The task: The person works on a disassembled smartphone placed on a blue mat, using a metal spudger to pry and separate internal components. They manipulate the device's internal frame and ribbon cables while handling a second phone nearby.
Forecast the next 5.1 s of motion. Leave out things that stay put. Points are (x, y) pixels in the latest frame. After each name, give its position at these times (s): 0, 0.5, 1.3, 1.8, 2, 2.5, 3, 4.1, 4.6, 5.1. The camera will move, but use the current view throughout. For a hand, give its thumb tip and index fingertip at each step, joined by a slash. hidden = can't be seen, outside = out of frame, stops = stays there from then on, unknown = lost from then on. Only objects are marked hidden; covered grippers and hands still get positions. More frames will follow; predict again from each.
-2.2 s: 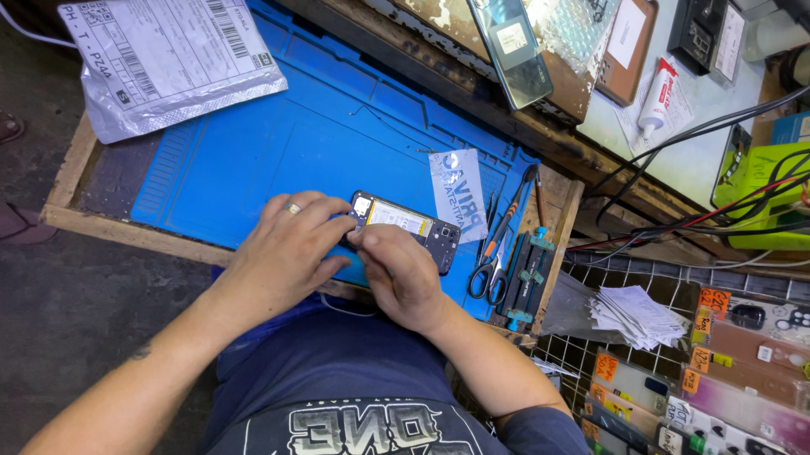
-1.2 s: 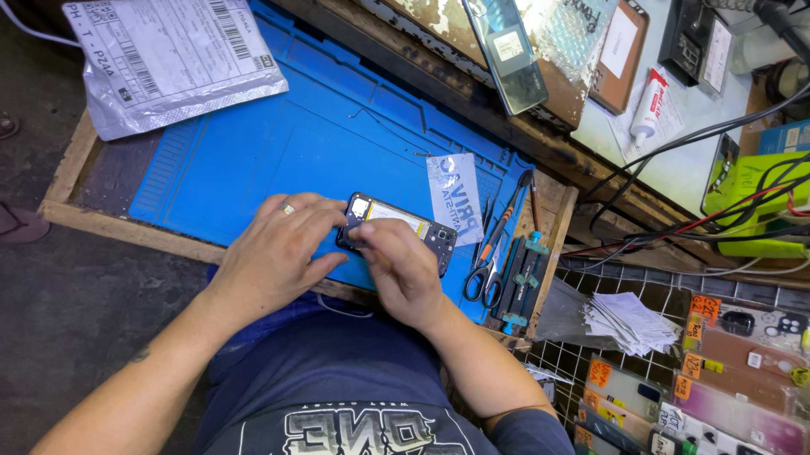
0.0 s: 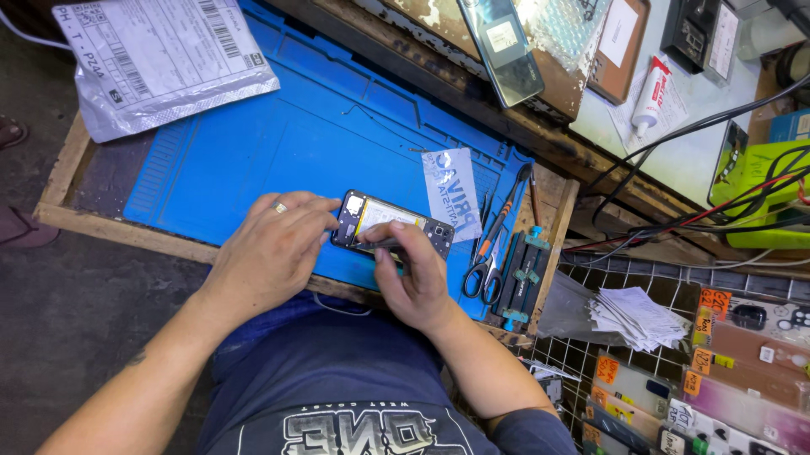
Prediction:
opened dark smartphone with exposed battery: (394, 230) (393, 233) (397, 230) (397, 232) (399, 235) (395, 245) (418, 243) (405, 231) (405, 231) (404, 242)
thin metal spudger tool: (386, 246) (377, 248) hidden hidden hidden hidden hidden (470, 218) (402, 224) (399, 225)
left hand: (321, 238)/(331, 224) (327, 245)/(331, 229) (333, 245)/(336, 220) (340, 253)/(346, 200) (340, 253)/(346, 194) (340, 257)/(359, 194) (355, 249)/(371, 221) (357, 203)/(350, 192) (345, 174)/(348, 160) (345, 229)/(356, 212)
right hand: (381, 252)/(396, 223) (375, 252)/(383, 226) (364, 252)/(368, 234) (365, 253)/(366, 234) (364, 255)/(369, 233) (357, 256)/(359, 233) (365, 266)/(363, 248) (447, 216)/(483, 197) (399, 226)/(420, 204) (382, 234)/(387, 213)

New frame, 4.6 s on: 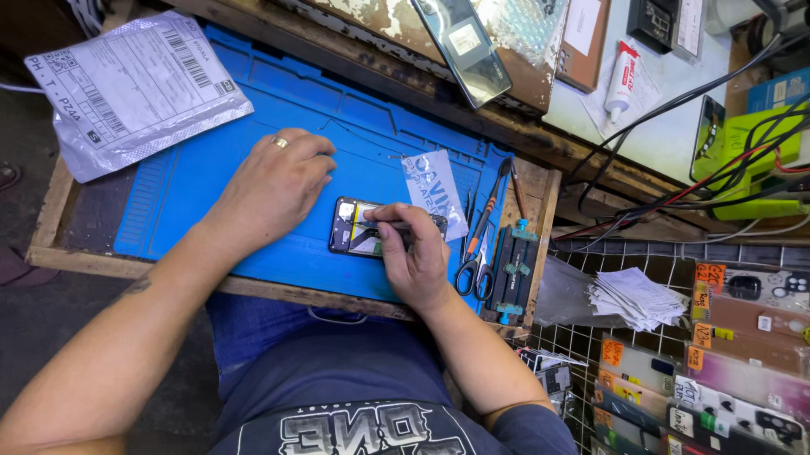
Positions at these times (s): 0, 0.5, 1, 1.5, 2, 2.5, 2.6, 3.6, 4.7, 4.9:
opened dark smartphone with exposed battery: (387, 233) (390, 242) (390, 243) (392, 245) (392, 244) (393, 242) (393, 242) (396, 246) (365, 247) (359, 241)
thin metal spudger tool: (386, 225) (382, 226) (378, 227) (375, 227) (374, 227) (374, 221) (375, 220) (399, 202) (353, 197) (344, 186)
left hand: (326, 185)/(327, 172) (333, 238)/(342, 221) (341, 231)/(348, 213) (334, 222)/(337, 207) (328, 217)/(329, 203) (315, 195)/(312, 181) (322, 203)/(320, 187) (341, 214)/(338, 203) (339, 214)/(335, 204) (341, 210)/(329, 205)
right hand: (383, 228)/(399, 203) (368, 238)/(369, 216) (367, 235)/(360, 213) (373, 233)/(367, 206) (369, 235)/(366, 209) (369, 231)/(365, 205) (372, 227)/(370, 199) (388, 216)/(418, 175) (349, 204)/(348, 182) (344, 198)/(344, 171)

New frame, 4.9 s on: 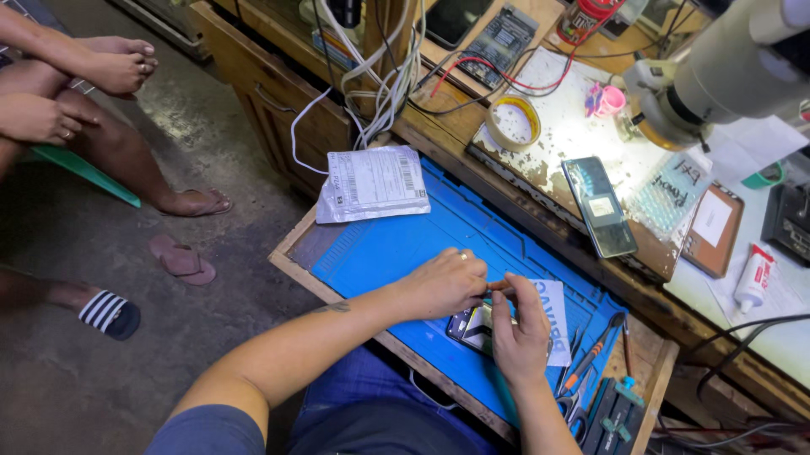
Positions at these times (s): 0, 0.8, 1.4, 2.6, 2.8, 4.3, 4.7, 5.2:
opened dark smartphone with exposed battery: (494, 332) (500, 338) (500, 339) (515, 339) (518, 343) (538, 340) stops

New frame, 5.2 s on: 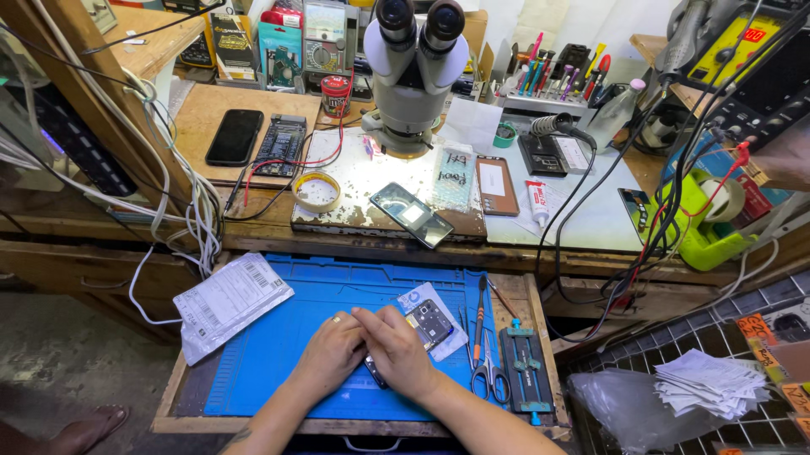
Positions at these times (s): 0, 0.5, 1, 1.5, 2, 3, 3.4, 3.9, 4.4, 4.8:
left hand: (367, 350)/(367, 342) (367, 349)/(366, 342) (367, 351)/(367, 341) (369, 352)/(368, 344) (370, 353)/(371, 344) (373, 349)/(370, 340) (376, 361)/(368, 354) (365, 357)/(358, 356) (369, 368)/(367, 363) (373, 373)/(369, 365)
right hand: (366, 336)/(356, 310) (366, 339)/(356, 316) (368, 340)/(356, 316) (368, 340)/(359, 317) (365, 340)/(361, 318) (378, 331)/(373, 312) (379, 337)/(368, 312) (388, 342)/(381, 316) (382, 345)/(374, 321) (379, 347)/(371, 325)

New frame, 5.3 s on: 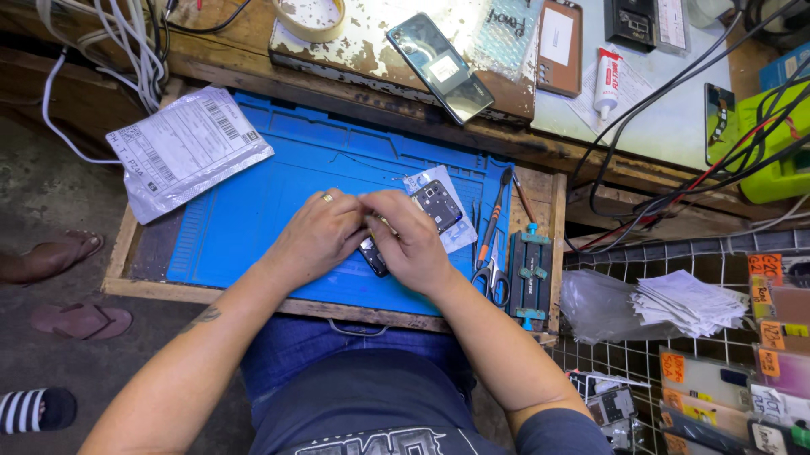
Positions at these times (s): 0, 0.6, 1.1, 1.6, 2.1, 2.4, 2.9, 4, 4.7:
thin metal spudger tool: (379, 212) (375, 211) (405, 203) (387, 209) hidden hidden hidden hidden hidden
left hand: (367, 238)/(363, 227) (365, 234)/(363, 219) (332, 204)/(330, 199) (352, 247)/(351, 226) (362, 255)/(353, 232) (363, 254)/(356, 227) (363, 256)/(355, 228) (354, 245)/(354, 231) (356, 243)/(349, 235)
right hand: (369, 224)/(361, 199) (382, 218)/(379, 200) (401, 204)/(405, 176) (378, 217)/(381, 195) (360, 231)/(359, 214) (360, 230)/(354, 211) (361, 227)/(353, 204) stops

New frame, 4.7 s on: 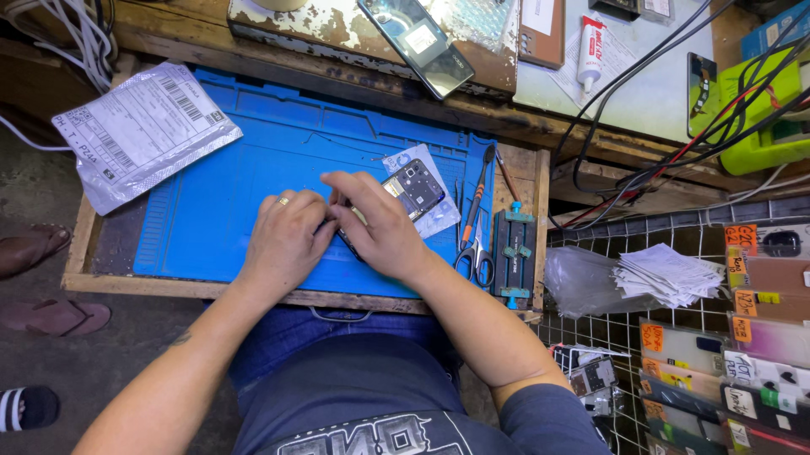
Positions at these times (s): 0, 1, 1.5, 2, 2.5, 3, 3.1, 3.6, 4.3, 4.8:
left hand: (335, 225)/(327, 217) (323, 203)/(312, 203) (309, 190)/(302, 189) (339, 240)/(341, 220) (349, 242)/(348, 224) stops
right hand: (336, 213)/(326, 178) (354, 215)/(348, 171) (346, 225)/(340, 196) (348, 229)/(344, 208) (345, 232)/(341, 214) (339, 237)/(336, 213) (343, 234)/(334, 213) (342, 235)/(331, 211) (339, 236)/(333, 214) (343, 240)/(328, 217)

